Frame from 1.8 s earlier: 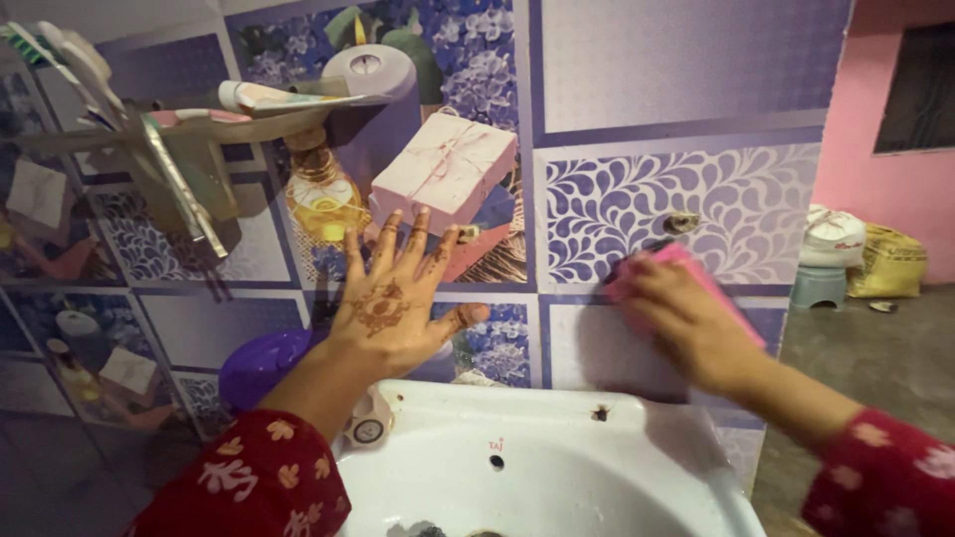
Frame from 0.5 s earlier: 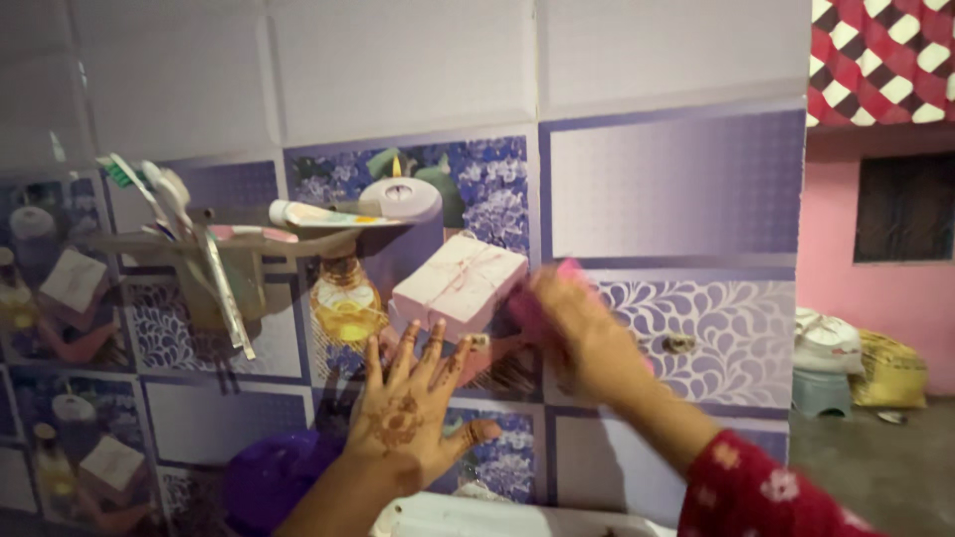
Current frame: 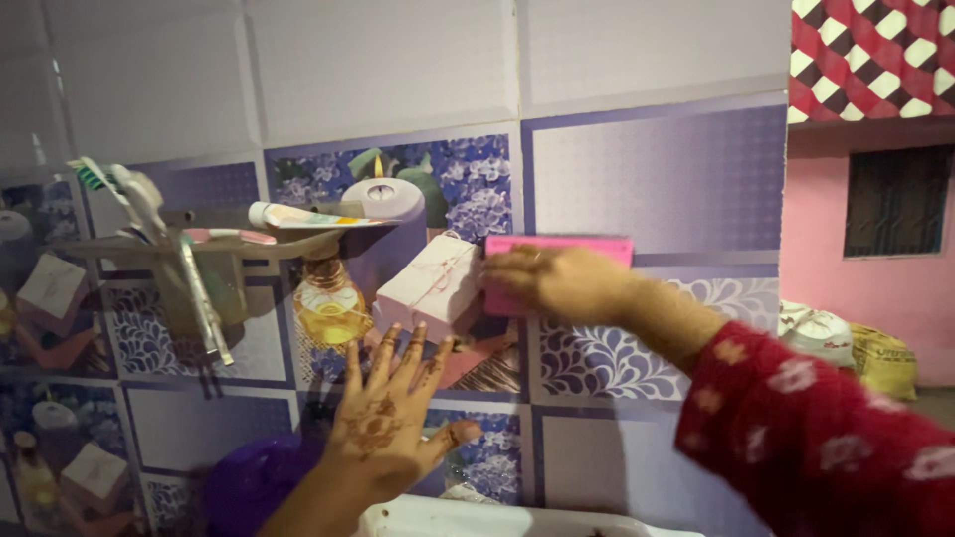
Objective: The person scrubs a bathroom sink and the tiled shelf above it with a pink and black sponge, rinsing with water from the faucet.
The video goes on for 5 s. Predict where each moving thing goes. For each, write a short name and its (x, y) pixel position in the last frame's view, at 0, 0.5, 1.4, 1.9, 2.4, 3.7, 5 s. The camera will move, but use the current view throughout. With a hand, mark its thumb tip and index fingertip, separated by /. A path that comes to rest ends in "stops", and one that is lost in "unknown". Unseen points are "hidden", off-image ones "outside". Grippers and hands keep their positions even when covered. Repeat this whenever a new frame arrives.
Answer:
pink and black scrub sponge with handle: (558, 265) (718, 345) (665, 271) (417, 289) (374, 327) (427, 529) outside
left hand: (479, 428)/(446, 330) (475, 431)/(449, 327) (486, 432)/(451, 331) (386, 421)/(362, 355) (311, 398)/(301, 360) outside/(320, 468) outside
right hand: (531, 297)/(490, 285) (723, 348)/(722, 304) (646, 291)/(616, 238) (373, 339)/(334, 316) (343, 383)/(293, 349) (432, 509)/(380, 487) (383, 536)/(360, 524)

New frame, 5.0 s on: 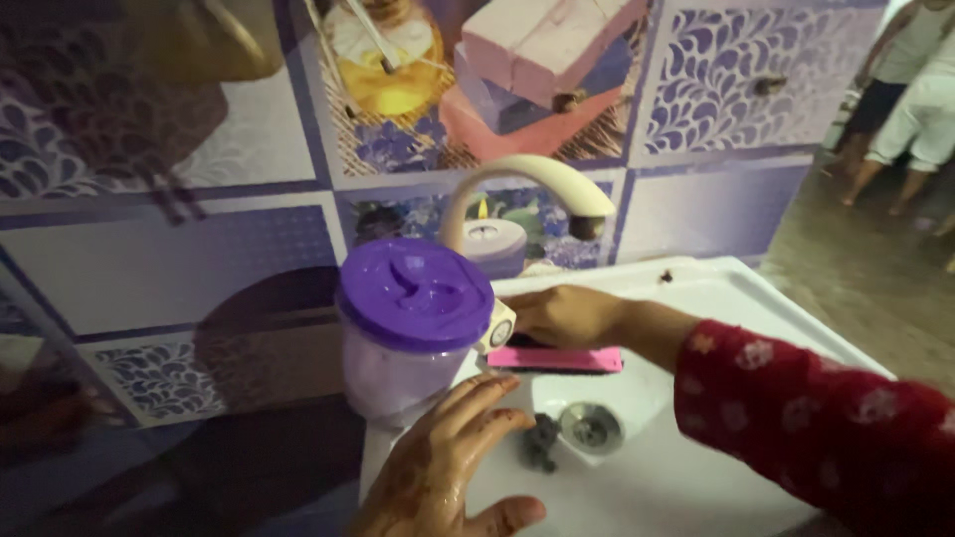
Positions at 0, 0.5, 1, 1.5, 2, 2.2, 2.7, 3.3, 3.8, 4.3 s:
pink and black scrub sponge with handle: (555, 354) (898, 394) outside outside outside outside outside outside outside outside
left hand: (545, 510)/(525, 412) (513, 468)/(482, 433) (513, 483)/(498, 476) (577, 533)/(515, 507) (587, 512)/(552, 479) outside/(548, 496) outside outside outside outside
right hand: (524, 340)/(494, 336) (818, 364)/(770, 367) outside outside outside/(691, 524) outside outside outside (509, 494)/(462, 455) outside

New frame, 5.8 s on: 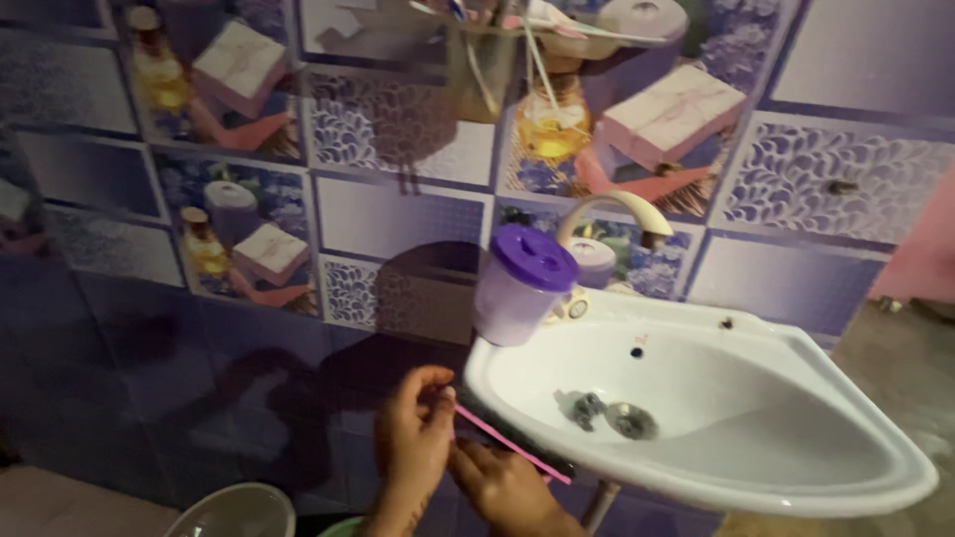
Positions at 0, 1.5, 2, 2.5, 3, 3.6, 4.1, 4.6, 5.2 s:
pink and black scrub sponge with handle: (510, 447) (921, 489) (917, 427) (798, 396) (722, 371) (671, 454) (671, 454) (671, 454) (691, 457)
plastic container with purple lid: (522, 283) (522, 283) (522, 283) (522, 283) (540, 291) (554, 293) (806, 340) (806, 325) (792, 324)
left hand: (451, 391)/(448, 376) (589, 375)/(555, 404) (660, 395)/(620, 378) (627, 368)/(597, 369) (564, 316)/(544, 252) (574, 302)/(544, 247) (822, 322)/(734, 252) (558, 377)/(550, 357) (537, 345)/(518, 324)
right hand: (470, 480)/(451, 445) (914, 525)/(929, 478) (886, 385)/(871, 374) (740, 360)/(732, 354) (682, 354)/(666, 351) (654, 365)/(643, 276) (832, 343)/(849, 298) (816, 339)/(847, 291) (686, 439)/(654, 425)

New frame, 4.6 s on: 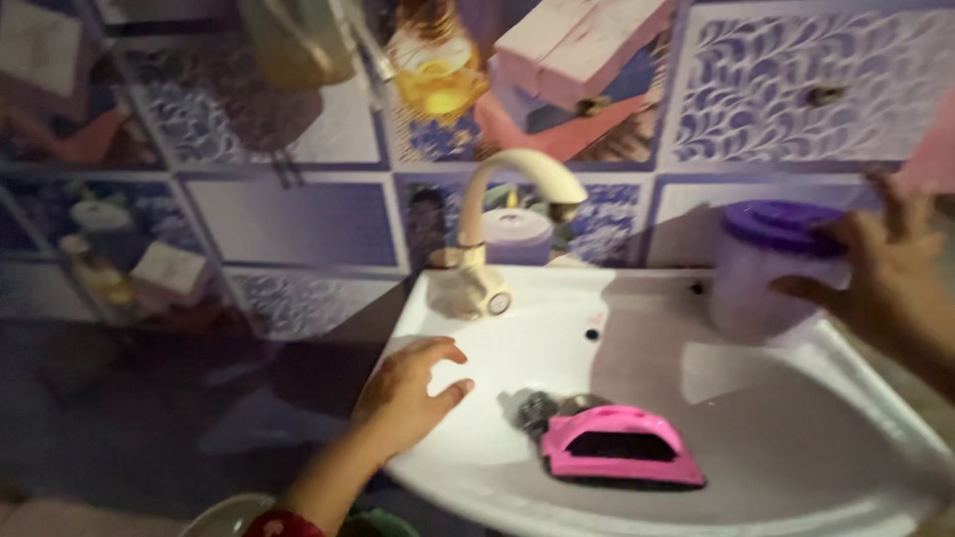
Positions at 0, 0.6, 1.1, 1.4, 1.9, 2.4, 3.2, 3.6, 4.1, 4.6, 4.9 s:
pink and black scrub sponge with handle: (621, 449) (641, 453) (435, 374) (464, 401) (411, 448) (380, 442) (357, 387) (399, 313) (388, 335) (516, 341) (605, 326)
left hand: (472, 385)/(463, 360) (427, 363)/(414, 328) (266, 393)/(297, 340) (247, 396)/(274, 342) (249, 346)/(300, 305) (263, 314)/(364, 306) (286, 368)/(352, 332) (328, 322)/(385, 295) (348, 265)/(389, 248) (401, 225)/(440, 217) (438, 207)/(467, 203)
right hand: (789, 287)/(828, 222) (633, 434)/(602, 412) (402, 353)/(420, 332) (429, 354)/(440, 362) (392, 405)/(381, 373) (329, 495)/(312, 444) (362, 349)/(358, 315) (405, 305)/(420, 270) (359, 342)/(369, 307) (525, 357)/(494, 322) (621, 312)/(596, 268)

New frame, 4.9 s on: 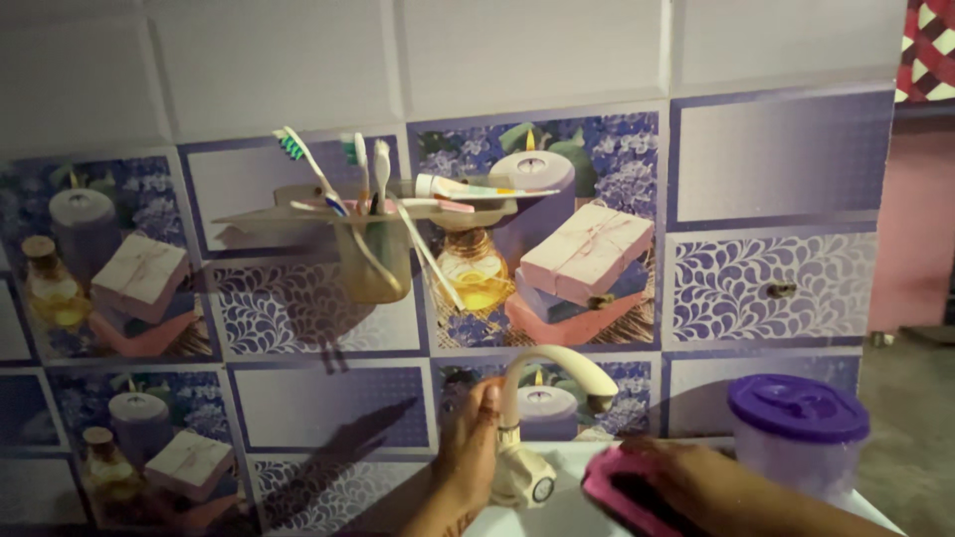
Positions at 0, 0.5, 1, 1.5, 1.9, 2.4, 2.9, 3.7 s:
pink and black scrub sponge with handle: (639, 495) (575, 332) (575, 323) (509, 301) (507, 279) (485, 286) (437, 349) (450, 328)
left hand: (489, 390)/(506, 383) (514, 351)/(498, 336) (478, 382)/(472, 319) (490, 377)/(460, 303) (492, 347)/(460, 287) (478, 332)/(470, 291) (430, 393)/(430, 372) (407, 366)/(422, 331)
right hand: (650, 480)/(620, 437) (558, 366)/(540, 319) (572, 374)/(546, 320) (512, 336)/(478, 295) (490, 326)/(481, 326) (509, 334)/(488, 310) (463, 366)/(465, 369) (461, 361)/(457, 348)

